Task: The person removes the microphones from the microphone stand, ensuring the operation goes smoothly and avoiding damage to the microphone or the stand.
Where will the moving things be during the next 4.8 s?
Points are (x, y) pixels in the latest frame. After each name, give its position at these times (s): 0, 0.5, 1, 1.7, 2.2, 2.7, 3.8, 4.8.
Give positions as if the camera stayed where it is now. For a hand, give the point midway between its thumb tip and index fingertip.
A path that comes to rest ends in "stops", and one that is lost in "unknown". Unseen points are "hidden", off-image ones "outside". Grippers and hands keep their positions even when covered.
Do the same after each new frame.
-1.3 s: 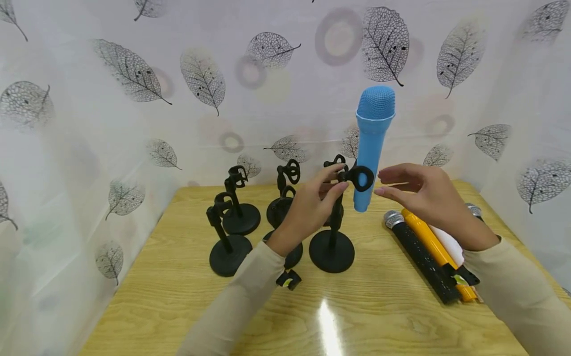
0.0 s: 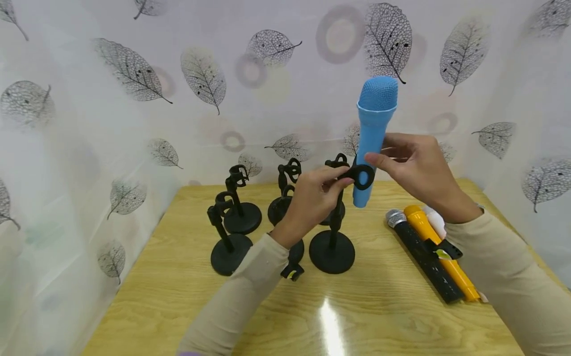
blue microphone: (371, 138) (374, 130) (375, 125) (373, 120) (382, 108) (420, 72) (399, 184) (387, 240)
right hand: (367, 149) (367, 145) (367, 148) (366, 149) (374, 139) (396, 115) (396, 194) (390, 251)

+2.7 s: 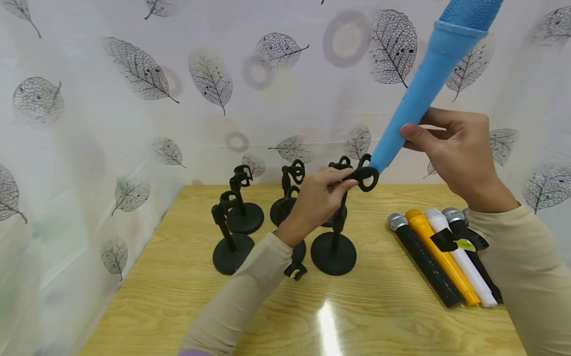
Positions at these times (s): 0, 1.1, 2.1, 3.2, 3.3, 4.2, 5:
blue microphone: (428, 77) (404, 186) (391, 241) (388, 246) (388, 246) (386, 234) (386, 234)
left hand: (356, 177) (351, 175) (349, 175) (339, 182) (336, 188) (333, 227) (340, 233)
right hand: (402, 118) (400, 197) (392, 253) (393, 252) (393, 250) (357, 223) (329, 223)

